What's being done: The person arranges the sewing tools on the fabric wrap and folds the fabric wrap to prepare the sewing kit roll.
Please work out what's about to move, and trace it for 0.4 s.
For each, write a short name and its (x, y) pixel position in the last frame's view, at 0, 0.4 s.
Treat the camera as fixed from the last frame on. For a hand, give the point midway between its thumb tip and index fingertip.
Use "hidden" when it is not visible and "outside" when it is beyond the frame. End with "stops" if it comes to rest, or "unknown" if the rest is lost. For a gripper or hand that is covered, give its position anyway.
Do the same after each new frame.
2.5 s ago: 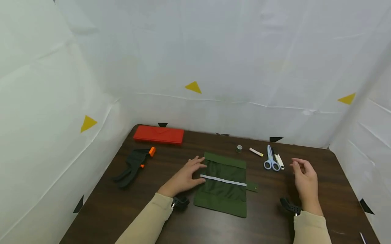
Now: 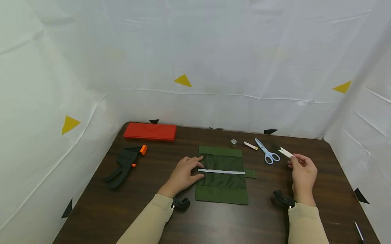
right hand: (289, 153) (297, 151)

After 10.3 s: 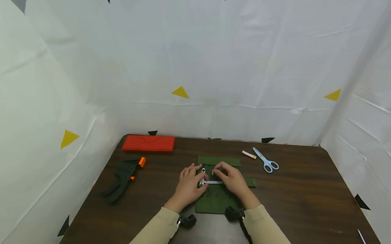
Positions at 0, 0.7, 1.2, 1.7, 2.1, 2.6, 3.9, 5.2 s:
small spool of dark green thread: (216, 172) (212, 172) (211, 175) (210, 178) (210, 179) (210, 180) stops
right hand: (214, 168) (213, 168) (213, 171) (212, 173) (212, 175) (210, 176) (208, 176) (211, 171)

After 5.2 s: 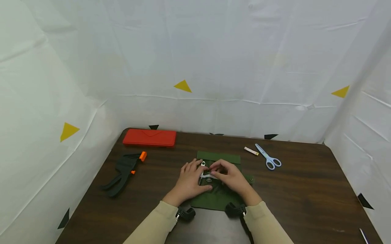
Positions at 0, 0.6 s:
right hand: (212, 168) (251, 150)

